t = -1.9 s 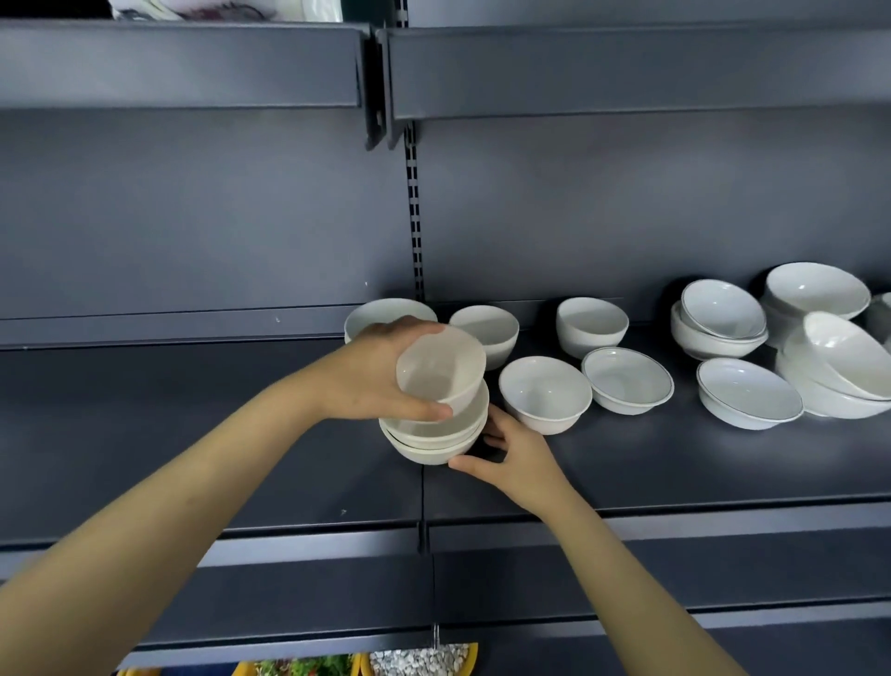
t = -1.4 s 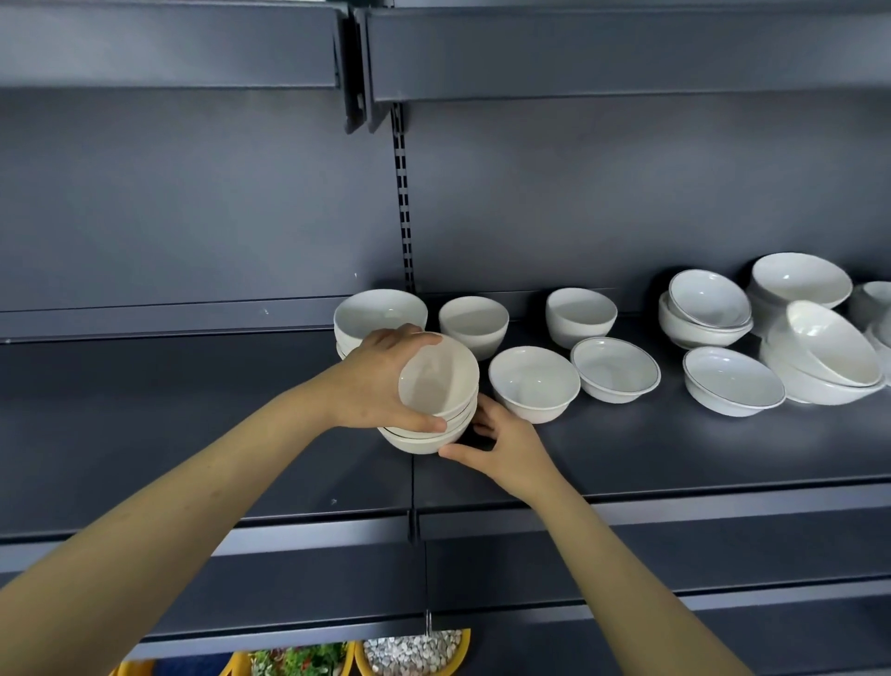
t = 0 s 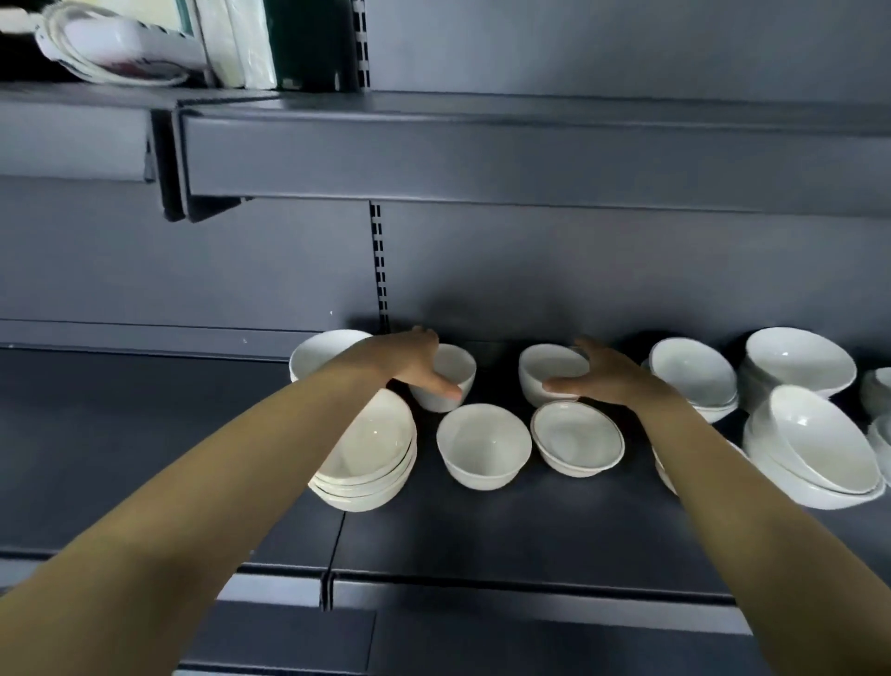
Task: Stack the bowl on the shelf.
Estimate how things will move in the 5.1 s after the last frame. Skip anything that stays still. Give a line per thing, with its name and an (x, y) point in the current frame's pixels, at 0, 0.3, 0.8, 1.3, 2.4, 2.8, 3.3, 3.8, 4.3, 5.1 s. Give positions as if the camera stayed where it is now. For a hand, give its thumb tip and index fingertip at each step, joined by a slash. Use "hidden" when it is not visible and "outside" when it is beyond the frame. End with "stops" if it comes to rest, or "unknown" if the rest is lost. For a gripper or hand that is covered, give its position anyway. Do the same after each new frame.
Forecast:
small deep white bowl: (553, 374) (549, 372) (561, 364) (507, 334) (488, 363) stops
shallow dark-rimmed white bowl: (668, 470) (668, 470) (668, 470) (668, 470) (668, 470) (668, 470) (668, 470) (719, 466) (701, 461) (592, 422)
left hand: (462, 395)/(431, 351) (465, 395)/(428, 360) (482, 395)/(460, 347) (377, 356)/(351, 308) (380, 372)/(355, 324) (516, 398)/(510, 349) (716, 511)/(681, 436) (748, 515)/(685, 430) (731, 505)/(676, 422) (624, 455)/(580, 385)
right hand: (540, 387)/(562, 355) (535, 389)/(554, 341) (551, 372)/(572, 329) (497, 345)/(516, 296) (483, 381)/(505, 331) (629, 425)/(638, 369) (837, 485)/(825, 397) (821, 488)/(796, 378) (838, 493)/(782, 388) (808, 482)/(789, 373)

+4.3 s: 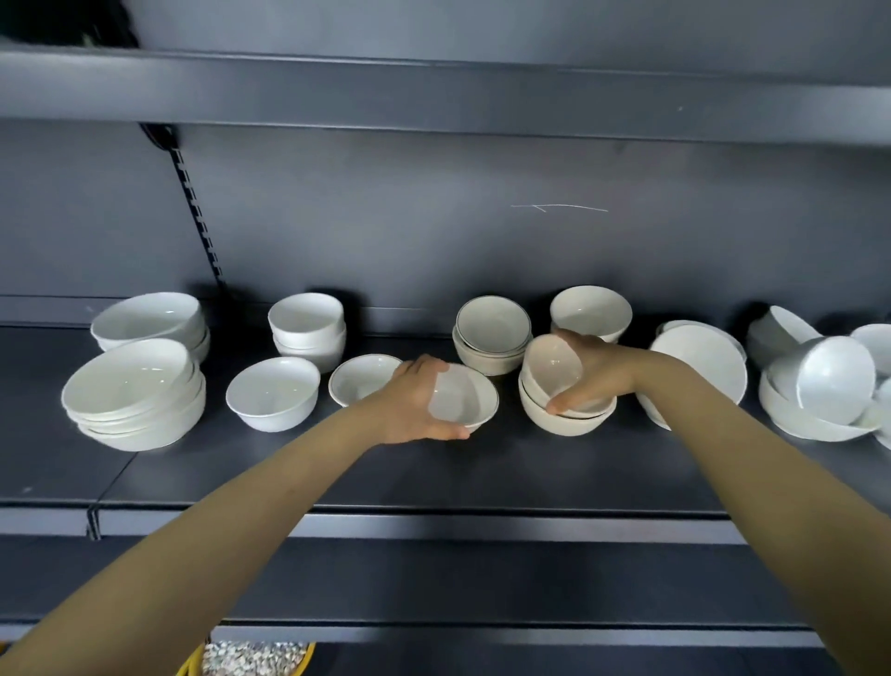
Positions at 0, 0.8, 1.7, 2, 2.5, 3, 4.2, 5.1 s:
shallow dark-rimmed white bowl: (458, 397) (376, 367) (370, 372) stops
cream ceramic bowl: (560, 371) (561, 373) (464, 325) (329, 302) (235, 320) (146, 295) outside (8, 395)
left hand: (467, 431)/(446, 364) (390, 394)/(369, 335) (332, 378)/(307, 314) (189, 357)/(165, 301) (133, 420)/(113, 344) (99, 399)/(103, 350) outside/(9, 372) (6, 314)/(42, 286)
right hand: (543, 414)/(549, 333) (545, 411)/(558, 320) (448, 354)/(451, 274) (305, 338)/(313, 260) (201, 356)/(221, 273) (120, 338)/(125, 245) outside (19, 334)/(73, 277)

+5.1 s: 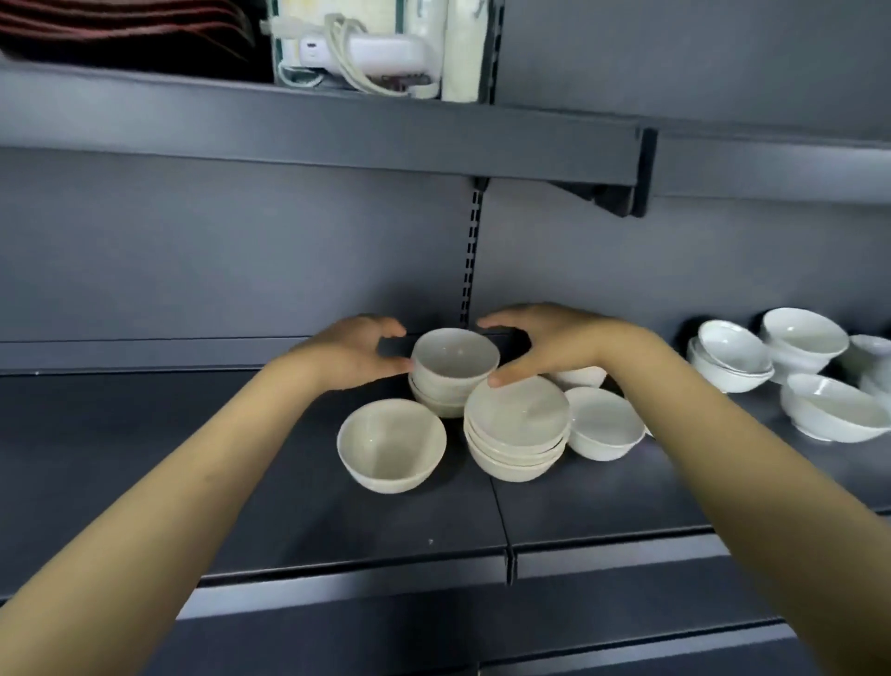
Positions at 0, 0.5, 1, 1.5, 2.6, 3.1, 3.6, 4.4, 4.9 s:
cream ceramic bowl: (834, 408) (834, 408) (834, 408) (834, 408) (855, 401) outside (878, 400) outside outside
white ceramic bowl: outside outside outside outside outside outside outside outside (878, 435)
left hand: (413, 361)/(407, 329) (716, 407)/(692, 369) outside/(858, 411) (875, 426)/(811, 378) (855, 426)/(836, 387) outside/(857, 384) (854, 398)/(845, 413) (869, 425)/(851, 433) outside/(867, 616)
right hand: (485, 381)/(473, 320) (870, 444)/(828, 370) outside outside outside outside outside outside outside

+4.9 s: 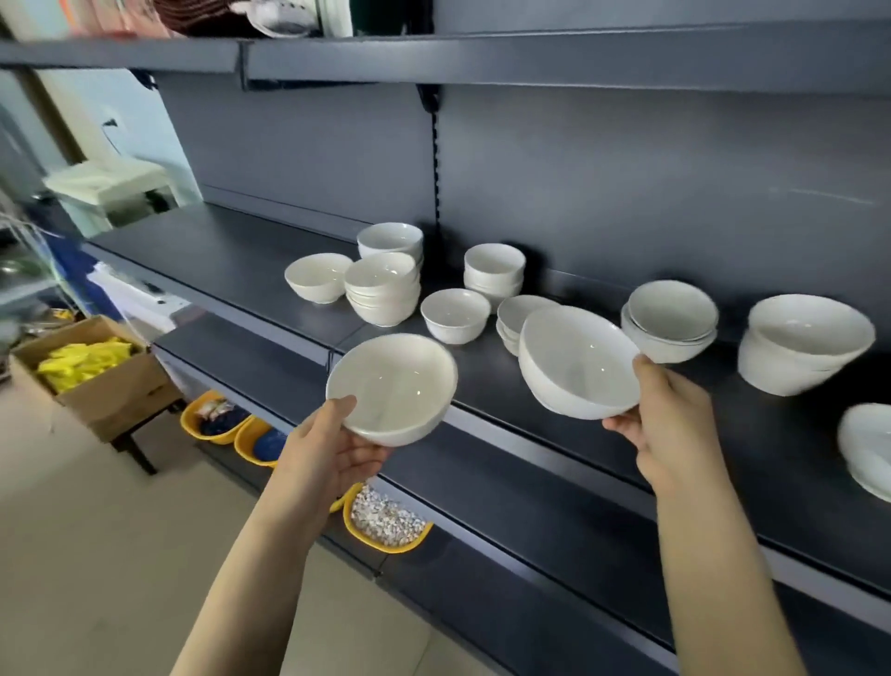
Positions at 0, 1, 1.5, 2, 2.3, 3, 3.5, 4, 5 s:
cream ceramic bowl: (319, 277) (319, 277) (319, 277) (319, 277) (319, 277) (319, 277) (319, 277) (291, 295) (316, 267)
cream ceramic bowl: (393, 387) (231, 251) (255, 230) (257, 236) (226, 235) (226, 235) (226, 235) (236, 254) (294, 245)
white ceramic bowl: (581, 362) (350, 244) (363, 231) (349, 222) (349, 221) (321, 250) (318, 263) (305, 261) (322, 236)
left hand: (355, 395)/(366, 401) (217, 261)/(239, 280) (274, 243)/(271, 257) (293, 240)/(305, 253) (268, 234)/(306, 234) (278, 288)/(307, 253) (275, 292)/(304, 260) (275, 293)/(304, 258) (296, 262)/(322, 247)
right hand: (638, 354)/(621, 359) (379, 232)/(361, 238) (377, 216)/(374, 223) (357, 216)/(343, 218) (351, 205)/(350, 214) (324, 225)/(329, 228) (321, 235)/(327, 239) (268, 238)/(318, 230) (292, 247)/(321, 214)

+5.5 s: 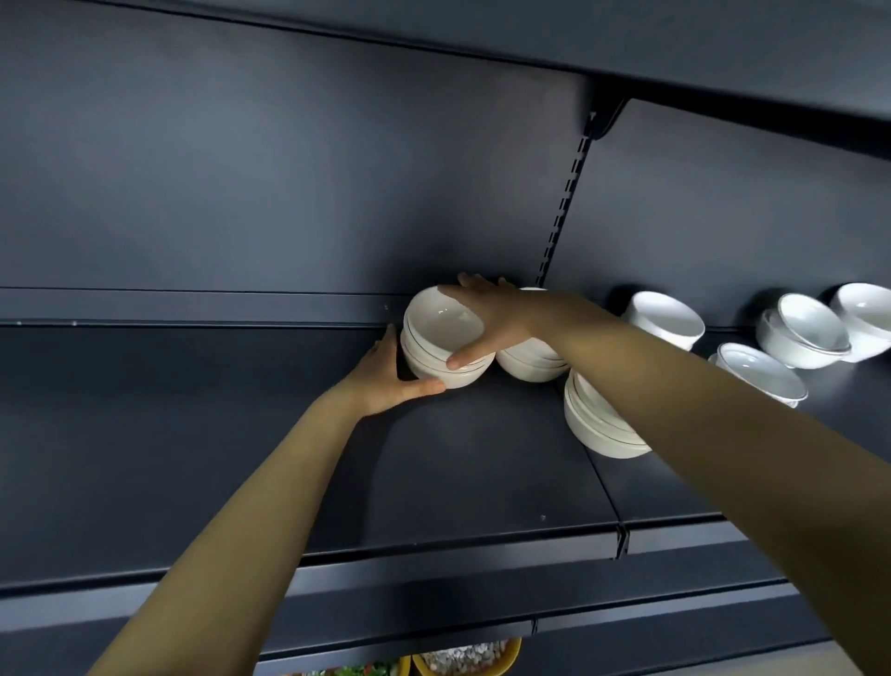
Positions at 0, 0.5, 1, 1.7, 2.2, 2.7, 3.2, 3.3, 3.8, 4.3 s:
small dark-rimmed white bowl: (813, 323) (813, 323) (813, 323) (813, 323) (826, 327) (845, 315) (835, 318) (844, 326) (837, 352) (846, 365)
deep cream bowl: (866, 309) (866, 309) (866, 309) (866, 309) (866, 309) (866, 310) (862, 311) (868, 300) (885, 331) outside
left hand: (453, 386)/(411, 324) (583, 341)/(552, 291) outside outside/(840, 314) (882, 339)/(801, 302) (879, 329)/(815, 291) (842, 333)/(783, 289) (857, 346)/(777, 299) (836, 373)/(759, 325) (833, 386)/(759, 332)
right hand: (448, 362)/(442, 281) (662, 367)/(635, 287) outside outside outside (882, 337)/(875, 267) (877, 326)/(870, 281) (883, 318)/(876, 275) outside outside

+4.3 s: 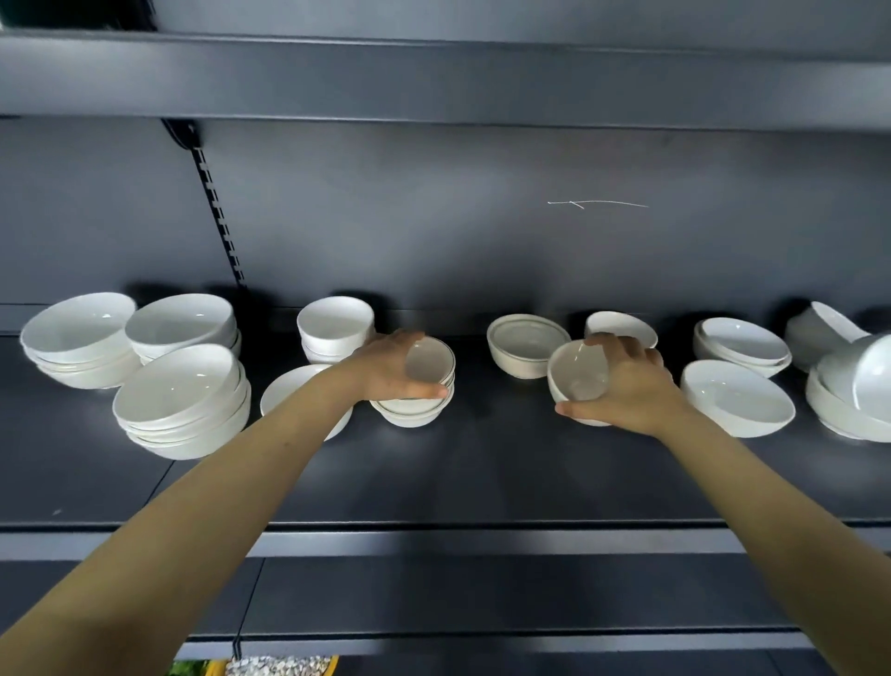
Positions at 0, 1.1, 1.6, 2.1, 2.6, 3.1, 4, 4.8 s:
small dark-rimmed white bowl: (419, 365) (441, 360) (457, 363) (472, 357) stops
small shallow rimmed bowl: (529, 339) (529, 339) (529, 339) (529, 339) (529, 339) (534, 338) (524, 349) (480, 306)
left hand: (451, 392)/(424, 335) (445, 398)/(421, 332) (449, 401)/(420, 326) (464, 394)/(423, 332) (516, 357)/(491, 299) (544, 359)/(532, 348) (528, 343)/(518, 347) (480, 328)/(473, 309)
right hand: (555, 409)/(585, 342) (577, 421)/(579, 344) (580, 421)/(582, 346) (578, 422)/(584, 341) (598, 427)/(636, 343) (602, 415)/(636, 352) stops

